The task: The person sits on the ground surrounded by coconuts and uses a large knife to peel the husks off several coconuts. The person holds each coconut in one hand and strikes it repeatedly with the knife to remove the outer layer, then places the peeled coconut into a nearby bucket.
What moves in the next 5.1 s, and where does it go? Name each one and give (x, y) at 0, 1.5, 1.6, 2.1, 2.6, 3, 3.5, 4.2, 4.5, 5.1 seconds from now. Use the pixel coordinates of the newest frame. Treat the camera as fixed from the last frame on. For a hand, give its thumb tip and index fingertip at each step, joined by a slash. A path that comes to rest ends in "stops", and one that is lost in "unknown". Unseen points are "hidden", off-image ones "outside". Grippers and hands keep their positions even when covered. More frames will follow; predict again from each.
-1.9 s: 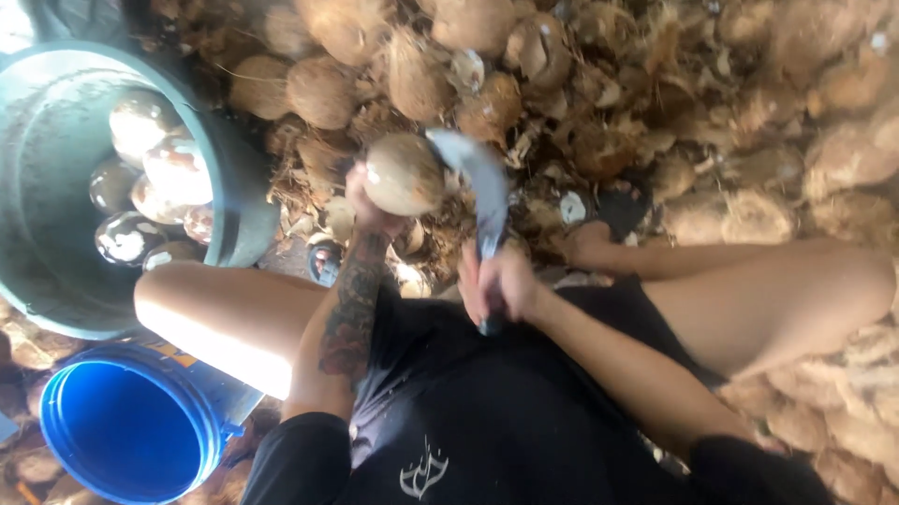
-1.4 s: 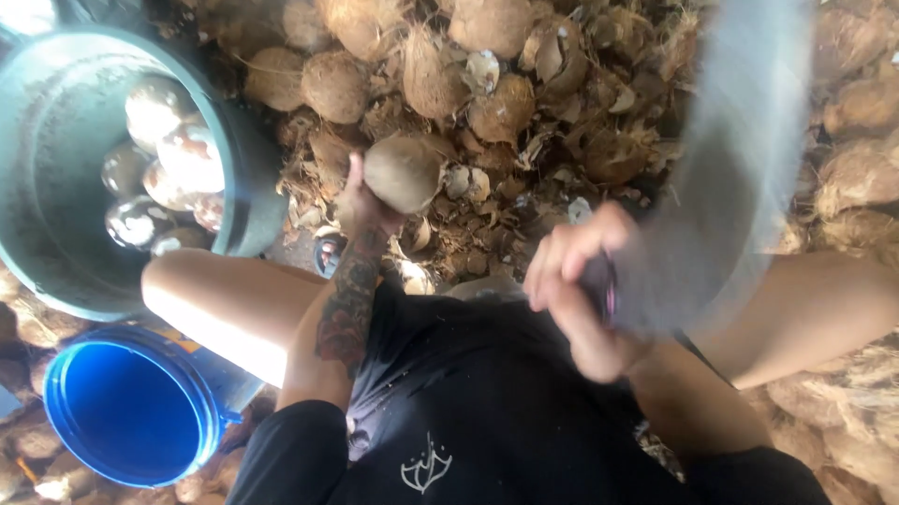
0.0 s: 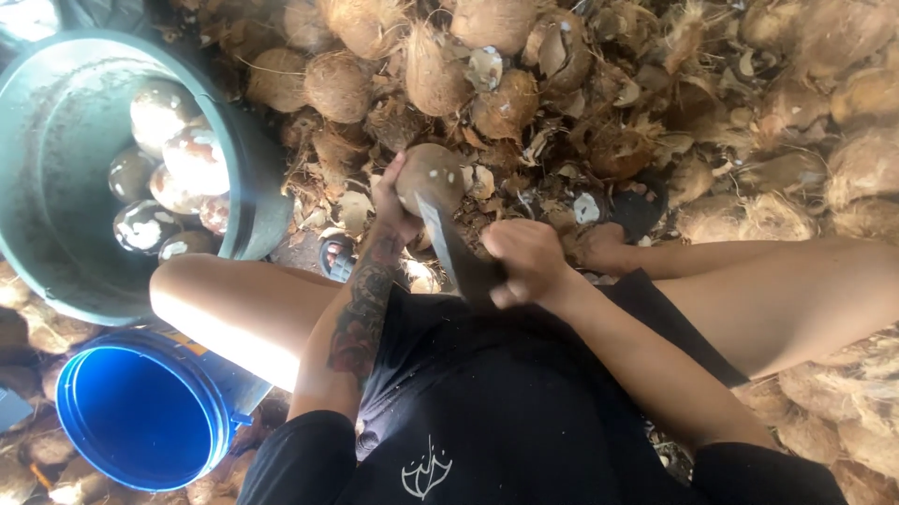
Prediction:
large curved knife: (461, 260) (461, 228) (505, 199) (504, 209) (502, 194) (503, 200) (503, 201) (469, 250) (493, 210) (463, 230)
shelled coconut with white spots: (430, 180) (433, 181) (432, 176) (421, 182) (423, 177) (425, 174) (424, 177) (431, 192) (428, 197) (420, 196)
left hand: (395, 152)/(426, 146) (400, 152)/(431, 147) (393, 149)/(426, 139) (370, 145)/(419, 131) (382, 146)/(425, 138) (391, 148)/(425, 141) (375, 147)/(423, 142) (399, 154)/(433, 159) (395, 150)/(435, 151) (387, 164)/(421, 165)
right hand: (490, 294)/(493, 266) (492, 270)/(492, 247) (501, 250)/(501, 237) (501, 240)/(504, 225) (497, 225)/(502, 220) (504, 231)/(504, 222) (503, 231)/(507, 227) (490, 269)/(490, 252) (500, 242)/(501, 230) (484, 247)/(486, 245)

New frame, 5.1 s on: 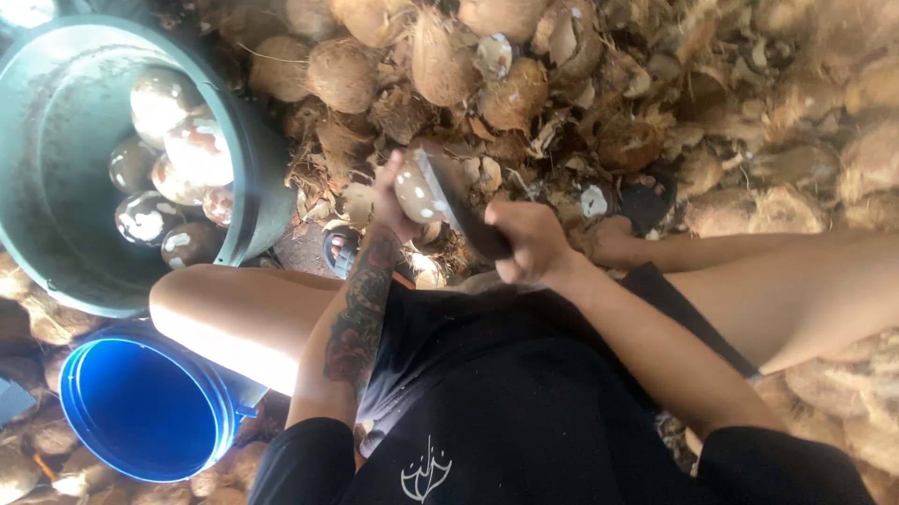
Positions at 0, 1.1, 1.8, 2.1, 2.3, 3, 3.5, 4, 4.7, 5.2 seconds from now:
large curved knife: (471, 222) (473, 165) (460, 170) hidden hidden hidden hidden (464, 188) (700, 103) outside
shelled coconut with white spots: (427, 187) (384, 196) (401, 219) (304, 207) (172, 228) (190, 248) (179, 244) stops
left hand: (393, 154)/(427, 155) (334, 171)/(383, 165) (372, 191)/(391, 192) (244, 193)/(283, 172) (74, 250)/(146, 206) (100, 249)/(171, 238) (196, 158)/(219, 185) (395, 192)/(375, 188) (414, 137)/(409, 133) (597, 147)/(579, 155)
right hand: (491, 238)/(493, 237) (465, 210)/(479, 195) (482, 193)/(486, 177) (311, 241)/(294, 166) (213, 260)/(142, 191) (216, 258)/(162, 226) (341, 192)/(314, 175) (520, 228)/(526, 195) (719, 166)/(694, 126) outside

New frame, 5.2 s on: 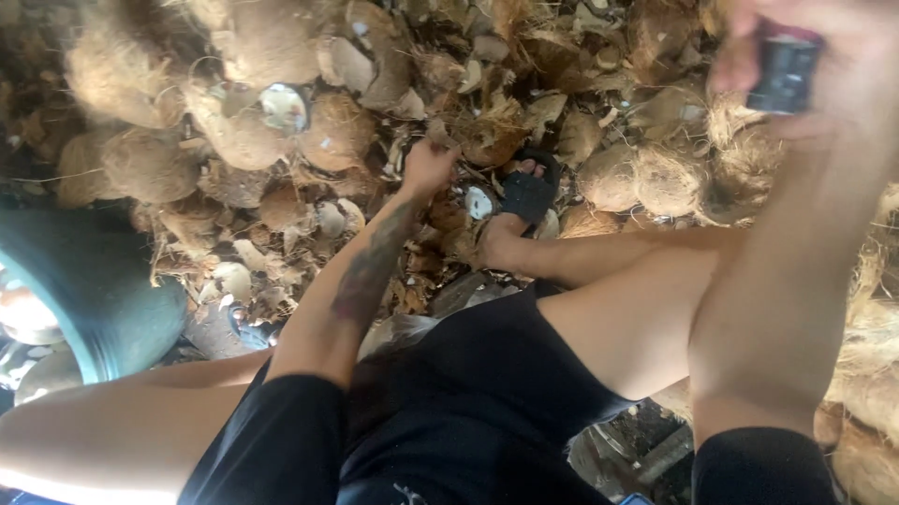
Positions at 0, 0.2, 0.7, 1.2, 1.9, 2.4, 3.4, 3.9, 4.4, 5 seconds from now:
large curved knife: (784, 67) (825, 34) (752, 6) outside outside (375, 134) (205, 504) (271, 262) (244, 360) (244, 360)
brown fibrous coconut: (490, 136) (490, 136) (490, 136) (491, 128) (487, 136) (323, 194) (243, 247) (181, 291) (298, 270) (278, 316)
left hand: (458, 145)/(446, 156) (471, 115)/(439, 129) (459, 96)/(463, 97) (494, 157)/(507, 128) (507, 162)/(502, 94) (260, 173)/(308, 146) (186, 255)/(204, 225) (103, 281)/(146, 250) (242, 250)/(287, 237) (241, 342)/(226, 292)
right hand: outside/(739, 11) outside outside outside outside (465, 26)/(472, 14) (288, 362)/(312, 362) (370, 266)/(373, 252) (294, 240)/(292, 231) (298, 136)/(262, 190)

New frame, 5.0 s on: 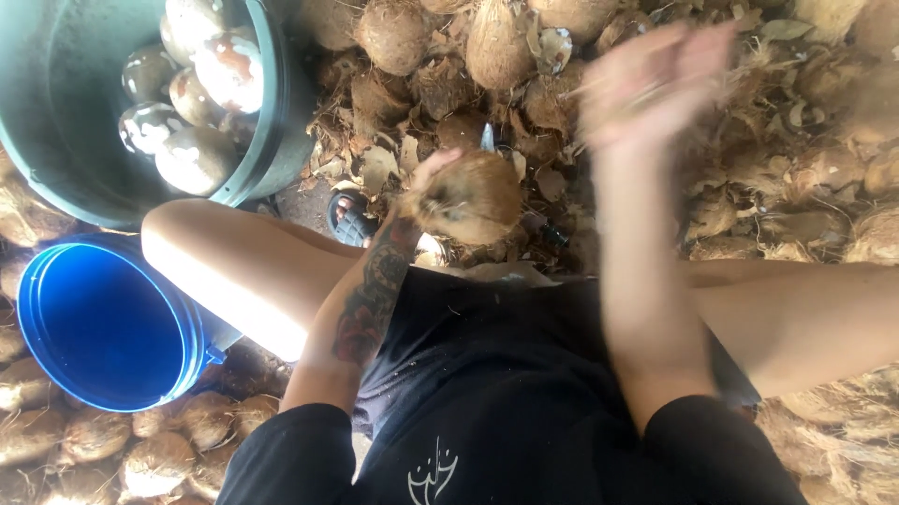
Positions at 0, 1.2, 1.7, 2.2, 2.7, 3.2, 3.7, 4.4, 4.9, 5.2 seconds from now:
brown fibrous coconut: (472, 198) (494, 186) (484, 148) (478, 152) (487, 156) (487, 148) (481, 165) (484, 160) (478, 158) (454, 121)
left hand: (428, 201)/(456, 150) (492, 172)/(517, 145) (460, 124)/(477, 109) (470, 129)/(454, 125) (477, 116)/(467, 110) (469, 120)/(475, 105) (457, 129)/(494, 136) (466, 139)/(485, 106) (454, 131)/(493, 133) (422, 87)/(469, 77)
right hand: (712, 44)/(669, 64) (601, 55)/(566, 133) (746, 57)/(728, 56) (514, 119)/(513, 126) (561, 129)/(566, 127) (526, 125)/(537, 133) (483, 178)/(500, 136) (505, 126)/(512, 128) (753, 40)/(742, 48) (692, 80)/(732, 51)

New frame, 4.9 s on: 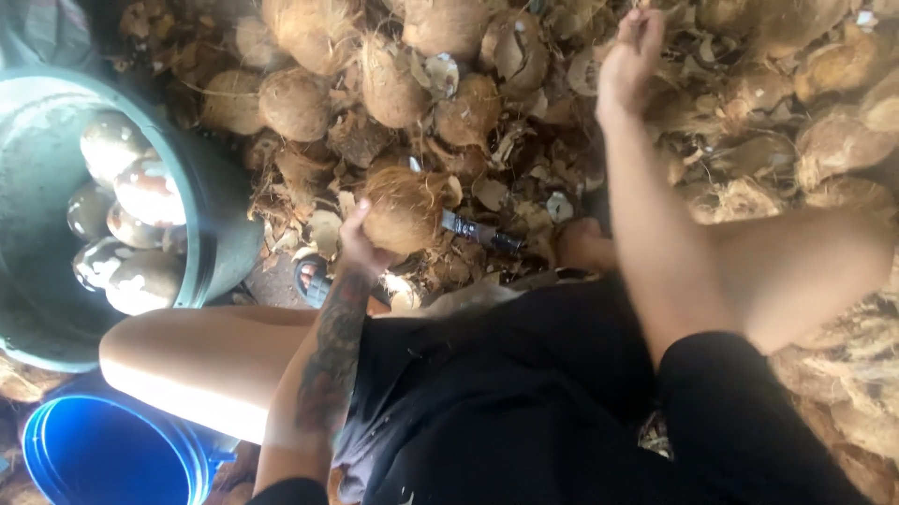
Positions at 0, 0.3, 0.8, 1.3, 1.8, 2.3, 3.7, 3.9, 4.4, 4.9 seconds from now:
large curved knife: (457, 224) (457, 224) (440, 207) (601, 268) (550, 323) (482, 249) (406, 242) (411, 242) (429, 239) (632, 377)
brown fibrous coconut: (400, 210) (360, 188) (351, 179) (375, 193) (379, 201) (381, 201) (368, 194) (372, 200) (369, 201) (375, 210)
left hand: (364, 197)/(410, 180) (311, 175)/(366, 140) (285, 164)/(336, 145) (334, 171)/(367, 170) (345, 174)/(366, 173) (349, 173)/(365, 170) (350, 183)/(345, 169) (350, 184)/(350, 165) (331, 180)/(351, 171) (329, 184)/(359, 181)
right hand: (633, 12)/(627, 22) (595, 61)/(622, 25) (483, 242)/(487, 223) (459, 284)/(463, 292) (455, 305)/(458, 314) (435, 319)/(447, 335) (451, 288)/(466, 295) (450, 307)/(464, 312) (459, 285)/(472, 296) (484, 276)/(490, 310)

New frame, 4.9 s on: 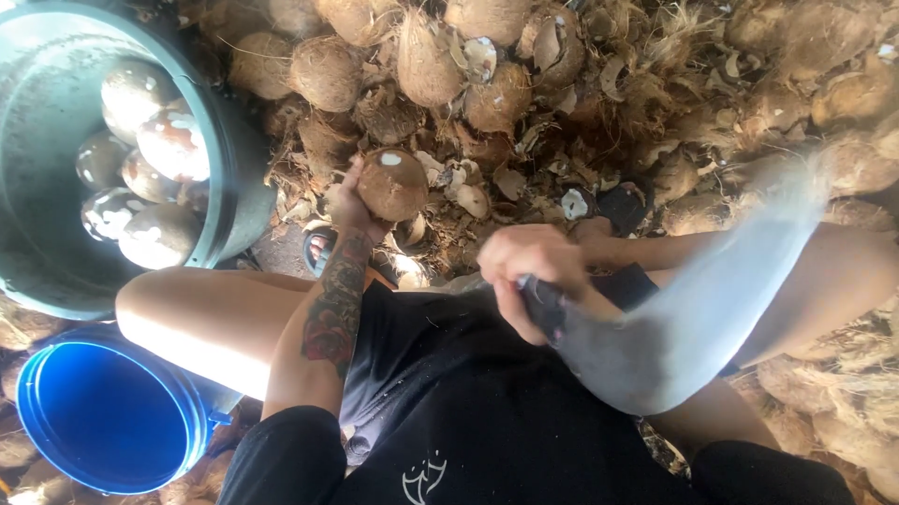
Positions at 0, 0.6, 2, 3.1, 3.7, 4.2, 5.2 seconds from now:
large curved knife: (660, 344) (599, 296) (471, 182) (469, 199) (469, 182) (456, 206) (438, 201)
brown fibrous coconut: (392, 184) (393, 180) (390, 160) (393, 183) (390, 171) (393, 178) (391, 163)
left hand: (350, 152)/(378, 154) (359, 153)/(392, 150) (352, 144)/(381, 126) (373, 170)/(393, 143) (345, 138)/(386, 131) (351, 139)/(387, 138) (364, 139)/(389, 135)
right hand: (509, 248)/(510, 284) (481, 266)/(489, 269) (481, 262)/(492, 267) (480, 261)/(489, 263) (489, 260)/(494, 261) (475, 269)/(487, 276) (467, 265)/(470, 267)

